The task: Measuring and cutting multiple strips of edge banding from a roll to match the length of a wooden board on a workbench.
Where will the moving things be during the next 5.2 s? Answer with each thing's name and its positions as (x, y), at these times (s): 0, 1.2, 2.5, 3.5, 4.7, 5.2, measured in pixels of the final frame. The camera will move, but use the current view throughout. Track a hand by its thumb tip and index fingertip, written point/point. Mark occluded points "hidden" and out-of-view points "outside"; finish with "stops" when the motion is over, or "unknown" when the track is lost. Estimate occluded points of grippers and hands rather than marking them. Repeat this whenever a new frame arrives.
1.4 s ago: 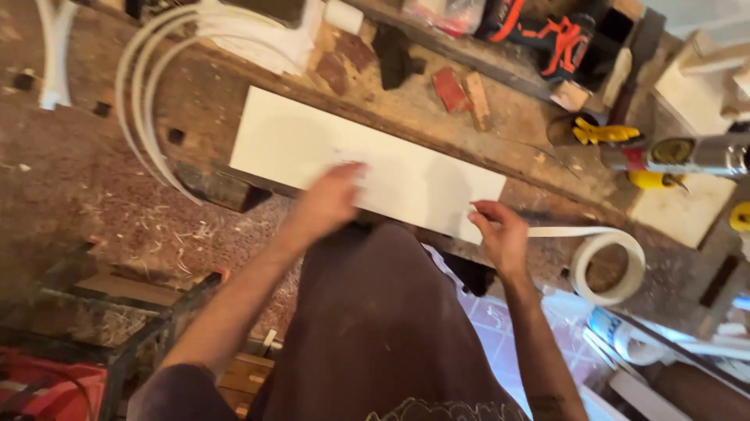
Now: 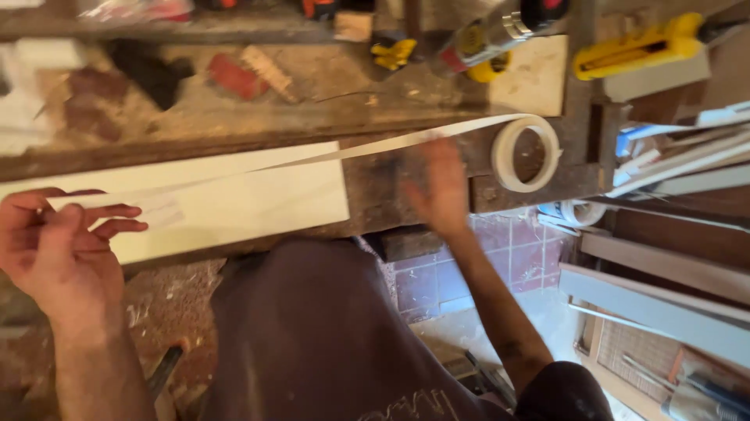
roll of white edge banding: (525, 153) (436, 170) (453, 162) (381, 189) (524, 175) (505, 198)
left hand: (77, 212)/(54, 200) (14, 223)/(12, 225) (335, 199)/(331, 201) (109, 288)/(72, 243) (90, 170)/(110, 170) unknown
right hand: (406, 179)/(422, 145) (333, 182)/(346, 177) (335, 188)/(342, 183) (273, 209)/(273, 202) (528, 182)/(544, 153) (427, 194)/(464, 187)

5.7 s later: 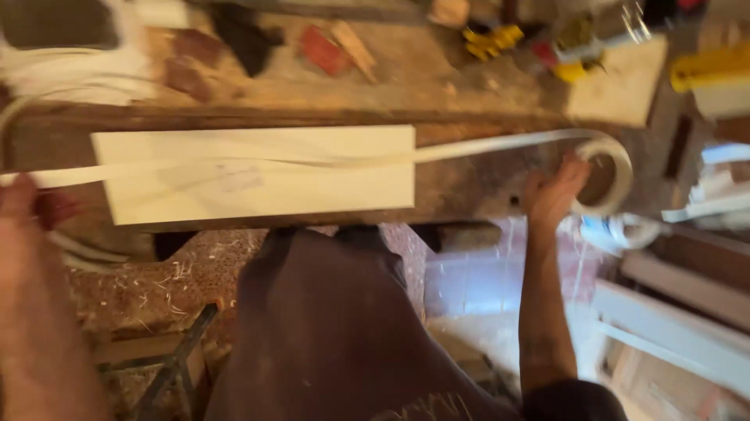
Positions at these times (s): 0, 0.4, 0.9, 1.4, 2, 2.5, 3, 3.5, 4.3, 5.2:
roll of white edge banding: (599, 175) (559, 196) (558, 190) (569, 176) (583, 175) (589, 185) (553, 201) (519, 207) (582, 162) (540, 161)
left hand: (25, 184)/(12, 184) (37, 194)/(29, 200) (117, 173)/(110, 173) (117, 179)/(111, 176) (370, 168)/(369, 157) (404, 172)/(402, 175) (193, 250)/(199, 238) (252, 219)/(244, 190) (303, 162)/(304, 160) (116, 172)/(115, 168)
right hand: (528, 176)/(557, 158) (340, 180)/(340, 171) (409, 167)/(417, 170) (416, 167)/(432, 157) (427, 181)/(424, 175) (419, 174)/(423, 168) (422, 168)/(420, 161) (365, 185)/(367, 167) (536, 182)/(548, 174) (415, 166)/(415, 163)

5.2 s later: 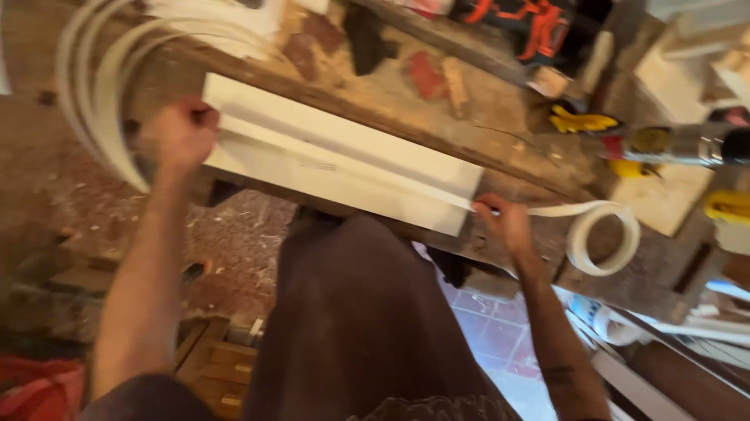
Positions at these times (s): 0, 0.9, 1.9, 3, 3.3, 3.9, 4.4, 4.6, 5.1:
roll of white edge banding: (604, 239) (595, 229) (630, 225) (571, 218) (596, 202) (667, 264) (657, 258) (661, 256) (605, 243)
left hand: (215, 113)/(214, 110) (201, 112)/(203, 106) (481, 205)/(485, 198) (455, 209)/(451, 204) (449, 210)/(460, 203) (390, 113)/(398, 103) (214, 137)/(228, 133) (228, 140)/(223, 124) (200, 93)/(193, 92)
right hand: (477, 204)/(476, 200) (477, 198)/(492, 190) (502, 217)/(503, 210) (469, 202)/(474, 192) (544, 194)/(576, 191) (598, 277)/(625, 246) (607, 260)/(643, 257) (523, 217)/(554, 191) (466, 198)/(464, 193)

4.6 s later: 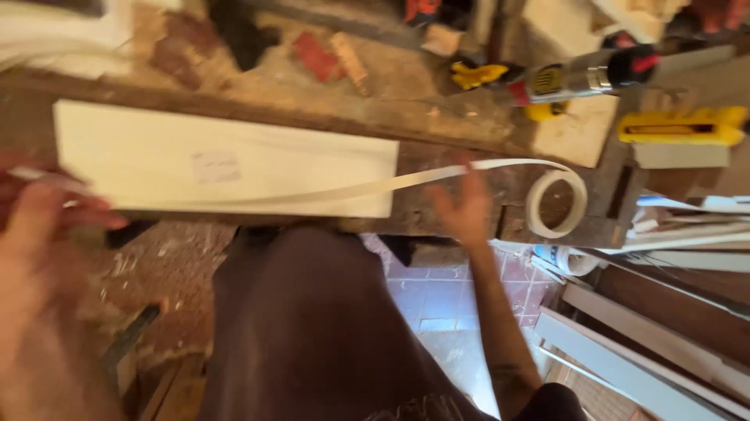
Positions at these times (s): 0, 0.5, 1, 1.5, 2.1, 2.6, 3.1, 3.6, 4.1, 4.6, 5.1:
roll of white edge banding: (557, 202) (509, 201) (526, 190) (546, 193) (560, 202) (534, 214) (507, 217) (483, 219) (511, 202) (536, 193) (592, 200)
left hand: (46, 189)/(38, 171) (43, 133)/(34, 134) (58, 145)/(53, 144) (114, 125)/(92, 117) (439, 190)/(429, 192) (348, 195)/(348, 192) outside (63, 237)/(60, 228) (355, 194)/(358, 177) (330, 163)/(334, 157) (268, 163)/(270, 160)
right hand: (433, 190)/(457, 157) (376, 183)/(374, 178) (396, 173)/(404, 169) (403, 178)/(405, 179) (439, 199)/(438, 191) (404, 185)/(407, 178) (396, 178)/(401, 174) (371, 174)/(377, 168) (363, 183)/(380, 171) (487, 201)/(509, 193) (444, 192)/(461, 168)

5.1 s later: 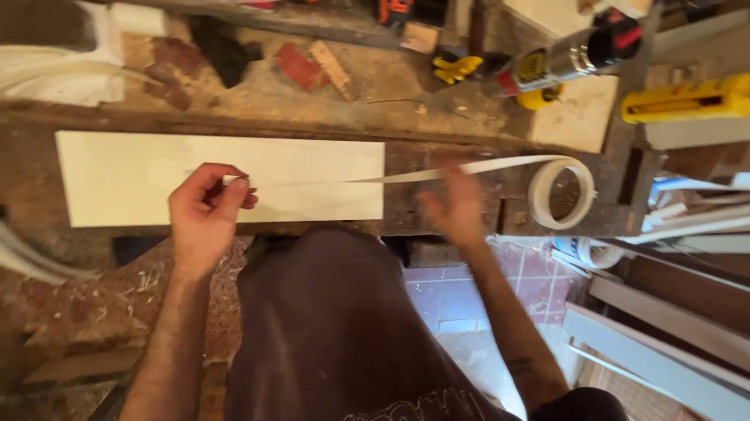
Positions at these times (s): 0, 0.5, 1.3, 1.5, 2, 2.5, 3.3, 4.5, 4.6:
roll of white edge banding: (560, 193) (516, 194) (510, 190) (512, 195) (505, 190) (501, 188) (493, 186) stops
left hand: (238, 179)/(238, 176) (77, 179)/(72, 178) (63, 182)/(61, 174) (68, 177)/(38, 176) (390, 198)/(389, 193) (383, 198)/(383, 197) (43, 274)/(44, 261) outside outside
right hand: (426, 194)/(440, 168) (376, 177)/(381, 176) (372, 175)/(389, 190) (377, 175)/(399, 182) (404, 206)/(404, 200) (392, 197)/(396, 194) (360, 191)/(369, 171) (208, 207)/(224, 192) (126, 198)/(131, 180)

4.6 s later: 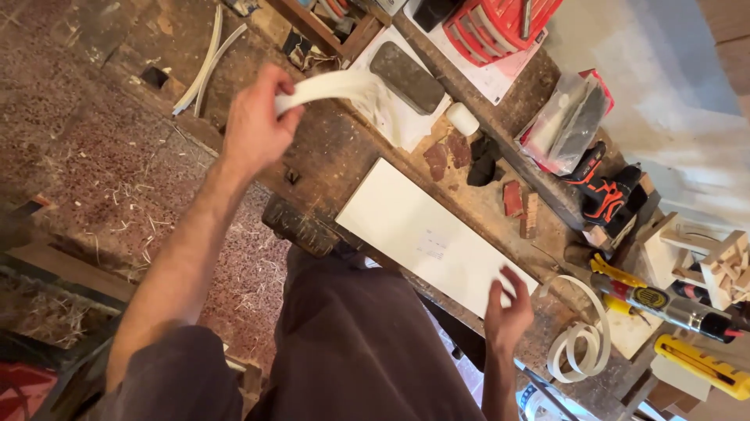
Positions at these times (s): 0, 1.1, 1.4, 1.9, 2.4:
bunch of curved white edge banding strips: (328, 85) (264, 108) (269, 68) (266, 57) (262, 73)
left hand: (297, 109)/(290, 89) (260, 120)/(255, 100) (254, 90)/(246, 66) (254, 82)/(252, 53) (353, 214)/(342, 192)
right hand: (498, 281)/(504, 270) (336, 154)/(359, 136) (329, 158)/(356, 131) (358, 158)/(371, 142) (498, 285)/(509, 281)

